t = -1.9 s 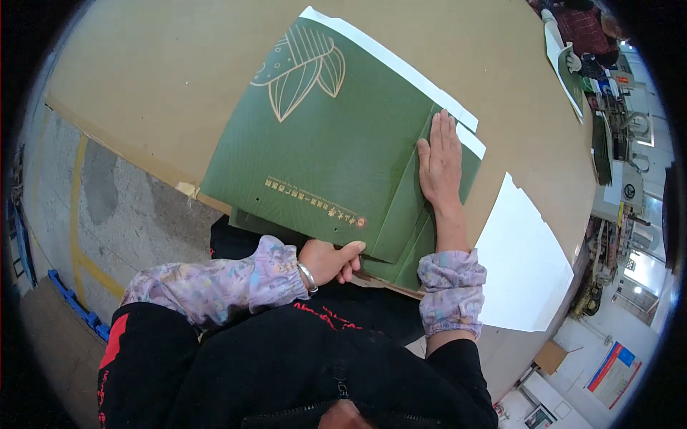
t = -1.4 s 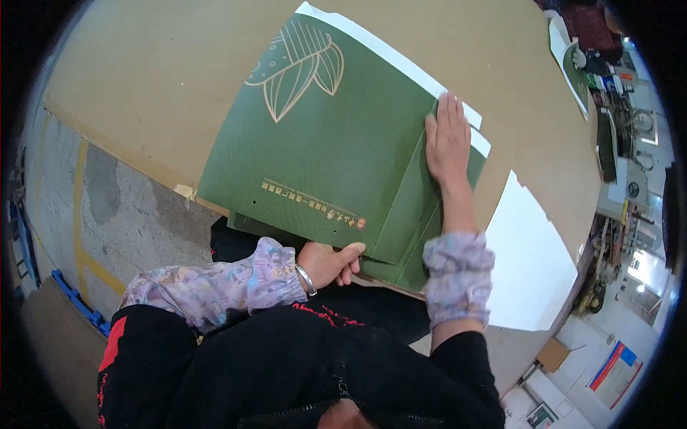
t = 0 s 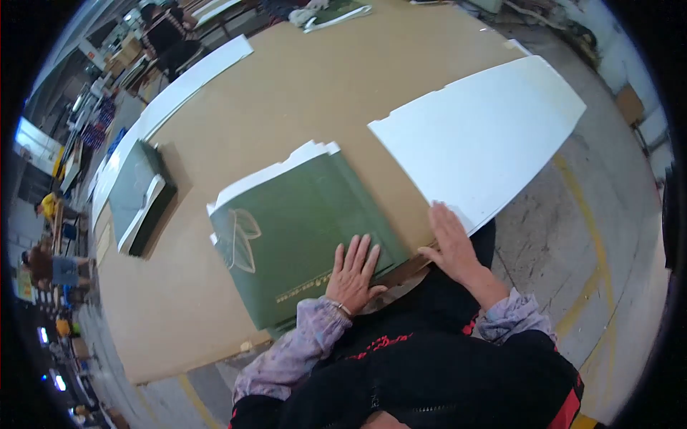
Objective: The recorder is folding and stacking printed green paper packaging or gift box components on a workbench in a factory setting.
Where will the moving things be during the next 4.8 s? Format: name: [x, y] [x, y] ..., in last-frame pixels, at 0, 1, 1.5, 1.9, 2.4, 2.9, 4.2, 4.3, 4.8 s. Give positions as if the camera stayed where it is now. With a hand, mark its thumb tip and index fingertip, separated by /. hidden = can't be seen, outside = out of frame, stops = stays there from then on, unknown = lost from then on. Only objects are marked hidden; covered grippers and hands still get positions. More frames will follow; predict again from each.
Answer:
green printed paper bag: [301, 234] [338, 194] stops
green and white paper bag sheet: [483, 134] [339, 182] [271, 242] [274, 234] [285, 225] [287, 224] [335, 183] [336, 183] [320, 193]
left hand: [385, 290]/[377, 246] [301, 257]/[283, 257] [234, 319]/[239, 306] [311, 292]/[301, 278] [281, 280]/[269, 287] [295, 302]/[298, 297] [342, 246]/[316, 210] [324, 200]/[285, 179] [302, 264]/[271, 243]
right hand: [422, 254]/[424, 220] [286, 305]/[275, 293] [353, 259]/[340, 252] [334, 253]/[346, 244] [338, 230]/[337, 212] [336, 225]/[322, 200] [373, 221]/[365, 216] stops

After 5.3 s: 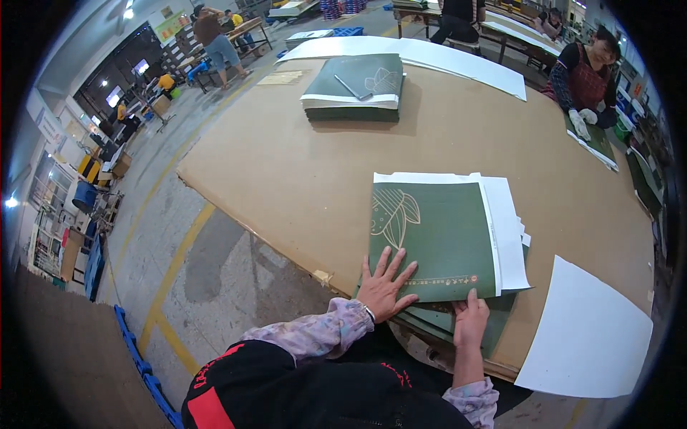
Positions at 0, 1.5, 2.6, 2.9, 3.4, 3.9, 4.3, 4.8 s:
green and white paper bag sheet: [440, 236] [427, 243] [408, 249] [406, 253] stops
left hand: [416, 297]/[415, 263] [470, 336]/[477, 301] [434, 308]/[436, 315] [435, 310]/[435, 317] [436, 310]/[433, 323] stops
right hand: [468, 291]/[462, 288] [484, 300]/[504, 272] [446, 327]/[457, 289] [445, 326]/[453, 289] [444, 325]/[452, 288] [443, 323]/[453, 287] [452, 299]/[468, 266] [453, 296]/[463, 264]

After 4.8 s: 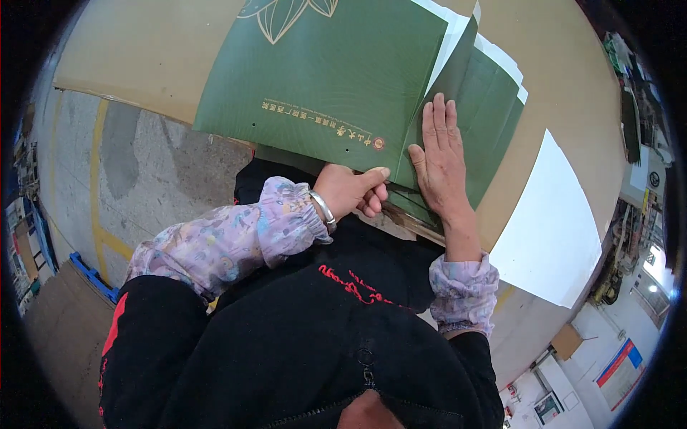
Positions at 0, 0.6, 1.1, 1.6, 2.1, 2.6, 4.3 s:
green and white paper bag sheet: [333, 80] [331, 73] [331, 73] [332, 74] [333, 66] [343, 64] [426, 98]
left hand: [386, 168]/[380, 194] [385, 169]/[380, 196] [386, 171]/[380, 198] [384, 176]/[379, 199] [383, 179]/[379, 201] [380, 172]/[378, 193] [400, 227]/[439, 181]
right hand: [410, 147]/[430, 103] [412, 130]/[424, 89] [430, 82]/[451, 49] [427, 85]/[441, 52] [425, 67]/[446, 40] [426, 19]/[452, 1] [467, 60]/[489, 47]

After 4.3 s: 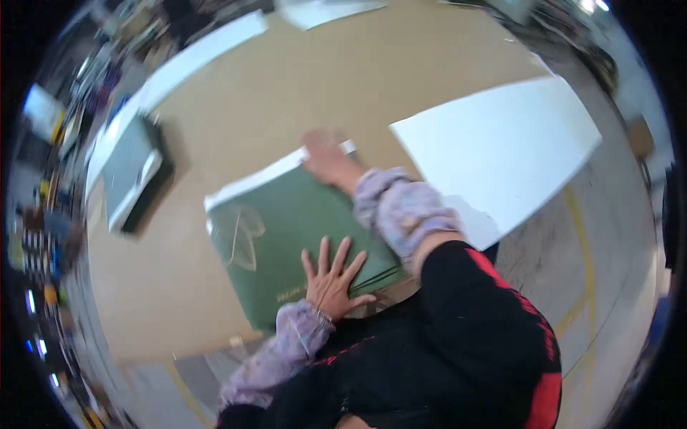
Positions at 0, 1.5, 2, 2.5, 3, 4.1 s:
green and white paper bag sheet: [301, 231] [297, 311] stops
green and white paper bag sheet: [499, 150] [513, 151] [369, 158] [274, 240] [280, 239] [290, 224]
left hand: [375, 300]/[364, 253] [365, 284]/[357, 251] [330, 275]/[310, 255] [194, 320]/[193, 309] [289, 323]/[271, 313] [262, 287]/[253, 296]
right hand: [307, 165]/[307, 138] [462, 236]/[466, 225] [281, 284]/[272, 272] [364, 271]/[339, 262] [341, 278]/[349, 267] [376, 208]/[390, 213]

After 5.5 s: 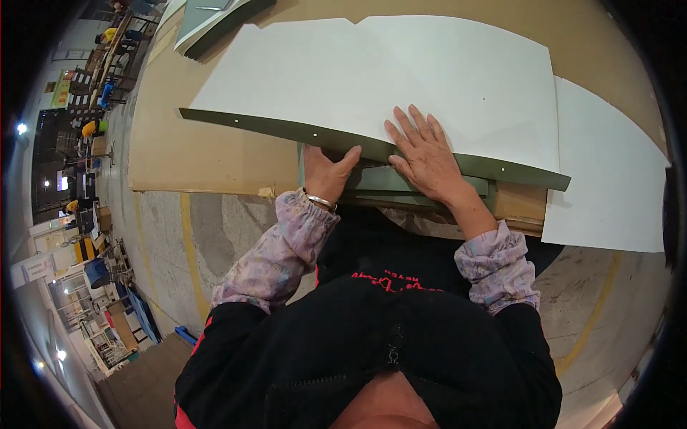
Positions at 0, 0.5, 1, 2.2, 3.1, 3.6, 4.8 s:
green and white paper bag sheet: [386, 97] [448, 90] [458, 97] [355, 113] [362, 114] [330, 126] [330, 133]
left hand: [357, 150]/[338, 134] [365, 152]/[365, 107] [424, 75]/[391, 36] [420, 219]/[419, 163] [448, 213]/[457, 168] [427, 223]/[429, 206] [387, 184]/[393, 199]
right hand: [391, 158]/[388, 123] [393, 181]/[412, 133] [439, 148]/[435, 136] [482, 171]/[472, 158] [473, 167]/[486, 132] [445, 172]/[430, 125] [422, 208]/[414, 157]

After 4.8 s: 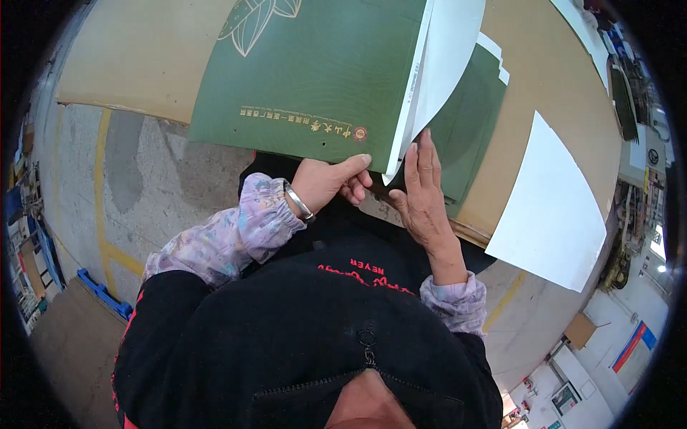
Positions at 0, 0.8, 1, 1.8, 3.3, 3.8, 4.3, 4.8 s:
green and white paper bag sheet: [320, 77] [316, 87] [315, 86] [314, 90] [319, 92] [309, 87] [323, 72] [383, 69]
left hand: [366, 156]/[365, 174] [367, 163]/[362, 183] [366, 164]/[362, 183] [367, 163]/[362, 188] [371, 168]/[361, 191] [368, 171]/[356, 195] [361, 169]/[355, 181] [394, 188]/[387, 206]
right hand: [389, 192]/[411, 140] [384, 183]/[395, 137] [385, 182]/[394, 137] [384, 180]/[396, 128] [407, 99]/[418, 64] unknown

